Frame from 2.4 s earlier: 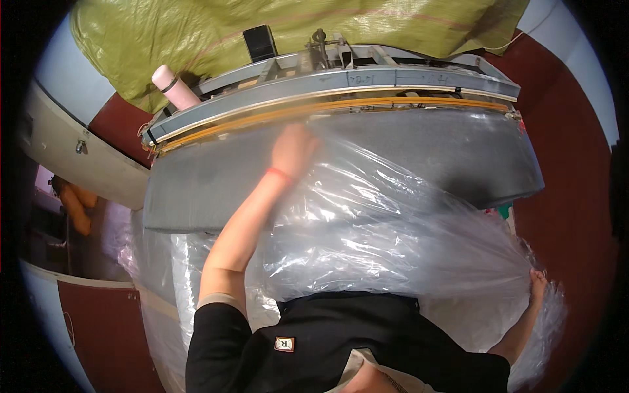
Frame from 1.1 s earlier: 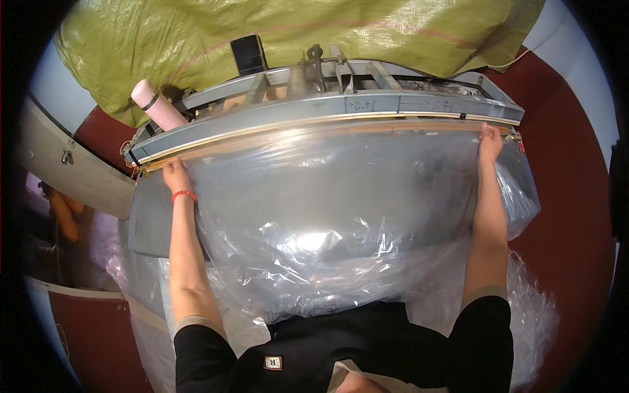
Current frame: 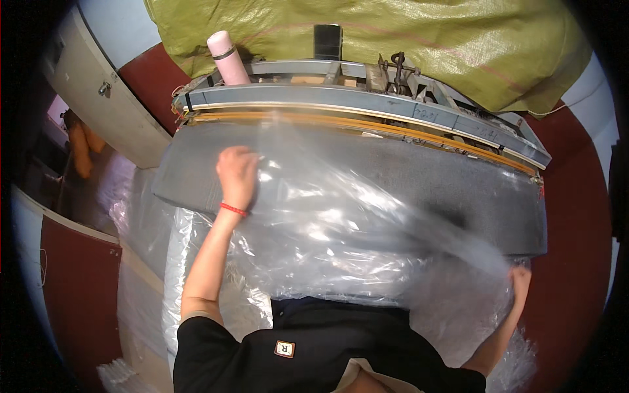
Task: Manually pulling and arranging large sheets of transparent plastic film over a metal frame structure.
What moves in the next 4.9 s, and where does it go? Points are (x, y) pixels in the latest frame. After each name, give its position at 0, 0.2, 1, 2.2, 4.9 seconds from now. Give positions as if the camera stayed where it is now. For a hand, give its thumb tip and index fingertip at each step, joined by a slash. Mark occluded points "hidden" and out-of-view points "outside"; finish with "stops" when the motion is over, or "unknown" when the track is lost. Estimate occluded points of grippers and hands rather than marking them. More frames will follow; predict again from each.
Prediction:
transparent plastic film sheet: (344, 226) (349, 239) (359, 246) (288, 217) (338, 240)
left hand: (256, 161)/(254, 159) (309, 185)/(318, 175) (256, 260)/(260, 265) (143, 173)/(141, 172) (241, 226)/(245, 210)
right hand: (514, 270)/(514, 277) (507, 267)/(512, 270) (477, 129)/(474, 129) (549, 208)/(553, 216) (423, 249)/(426, 248)

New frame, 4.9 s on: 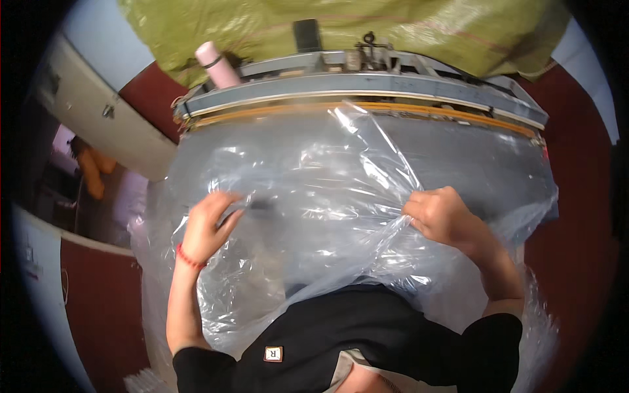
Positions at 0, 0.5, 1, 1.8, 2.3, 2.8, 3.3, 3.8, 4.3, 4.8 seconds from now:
transparent plastic film sheet: (329, 216) (415, 222) (441, 220) (450, 225) (451, 226) (449, 227) (452, 227) (457, 220) (407, 224) (335, 214)
left hand: (238, 213)/(240, 198) (442, 134)/(435, 140) (462, 148)/(454, 156) (463, 153)/(455, 164) (463, 167)/(458, 172) (462, 168)/(458, 175) (439, 184)/(439, 189) (431, 184)/(433, 187) (282, 232)/(289, 233) (210, 174)/(202, 154)
right hand: (416, 217)/(419, 216) (451, 247)/(455, 241) (482, 153)/(475, 155) (491, 161)/(488, 153) (500, 160)/(496, 155) (491, 166)/(487, 163) (518, 175)/(516, 175) (544, 189)/(547, 194) (545, 182)/(546, 184) (551, 183)/(554, 188)

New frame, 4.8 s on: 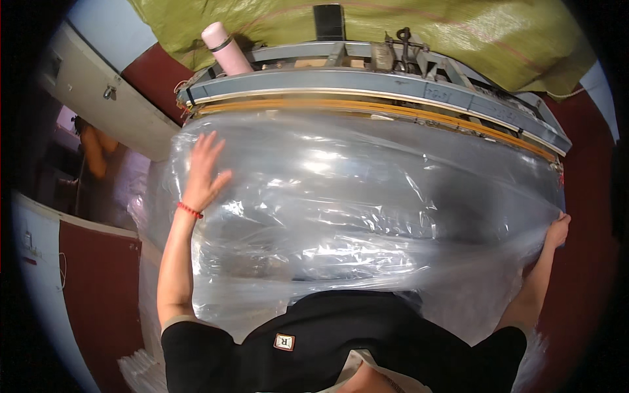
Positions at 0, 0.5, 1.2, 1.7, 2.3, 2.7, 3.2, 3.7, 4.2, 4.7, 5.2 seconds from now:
transparent plastic film sheet: (344, 211) (342, 215) (356, 215) (392, 191) (391, 184) (367, 188) (303, 214) (357, 224) (354, 226) (369, 225) (368, 223)
left hand: (216, 167)/(208, 145) (261, 178)/(267, 157) (292, 142)/(288, 137) (235, 109)/(236, 112) (229, 107)/(229, 109) (231, 117)/(231, 114) (169, 150)/(168, 138) (270, 223)/(266, 191) (267, 163)/(261, 156) (315, 166)/(315, 157) (292, 205)/(289, 156)
right hand: (563, 212)/(565, 217) (565, 214)/(566, 218) (585, 225)/(582, 222) (543, 163)/(543, 165) (544, 155)/(544, 158) (526, 126)/(532, 125) (444, 141)/(446, 145) (544, 227)/(544, 232) (546, 229)/(545, 233) stops

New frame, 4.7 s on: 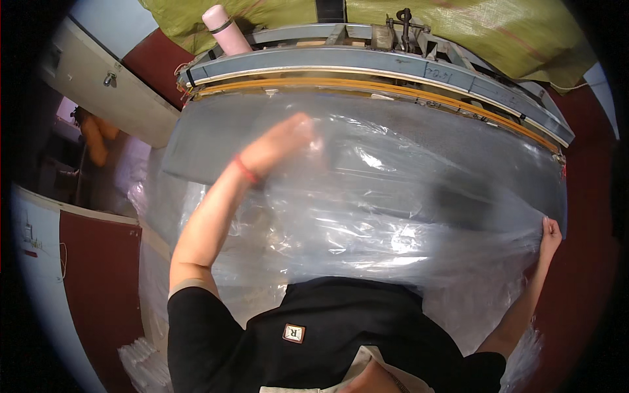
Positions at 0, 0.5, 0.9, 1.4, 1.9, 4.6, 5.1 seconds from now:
transparent plastic film sheet: (369, 206) (367, 204) (362, 204) (363, 212) (367, 215) (409, 223) (394, 206)
left hand: (314, 144)/(314, 135) (290, 184)/(288, 134) (289, 156)/(289, 121) (284, 136)/(286, 121) (295, 169)/(298, 145) (239, 180)/(246, 176) (349, 111)/(343, 54)
right hand: (547, 219)/(546, 224) (549, 224)/(547, 228) (550, 233)/(548, 237) (549, 249)/(547, 252) (548, 250)/(546, 254) (567, 173)/(562, 155) (497, 122)/(495, 108)

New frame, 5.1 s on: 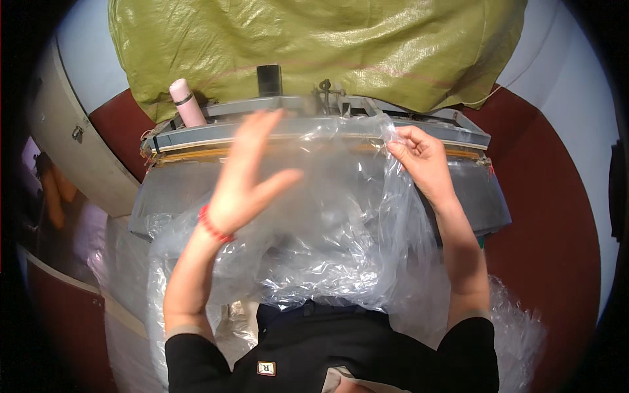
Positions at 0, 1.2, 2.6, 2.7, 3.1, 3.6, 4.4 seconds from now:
transparent plastic film sheet: (329, 226) (328, 240) (284, 237) (302, 234) (385, 257) (388, 253) (398, 253)
left hand: (284, 159)/(278, 123) (272, 244)/(288, 240) (169, 190)/(161, 177) (169, 185)/(162, 173) (365, 205)/(370, 203) (446, 296)/(451, 286) (456, 278)/(455, 257)
right hand: (393, 146)/(391, 137) (382, 131)/(379, 129) (508, 198)/(511, 199) (506, 197)/(508, 197) (498, 192)/(495, 195) stops

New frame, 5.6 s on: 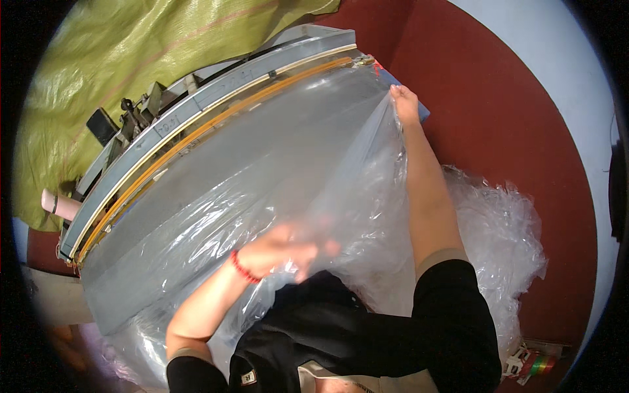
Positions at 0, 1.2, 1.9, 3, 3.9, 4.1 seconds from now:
transparent plastic film sheet: (310, 211) (156, 290) (208, 262) (219, 268) (221, 213) (217, 225)
right hand: (391, 87)/(389, 94) (400, 83)/(399, 84) (417, 87)/(418, 88) (443, 94)/(442, 92) (354, 58)/(357, 61) (356, 57)/(356, 62)

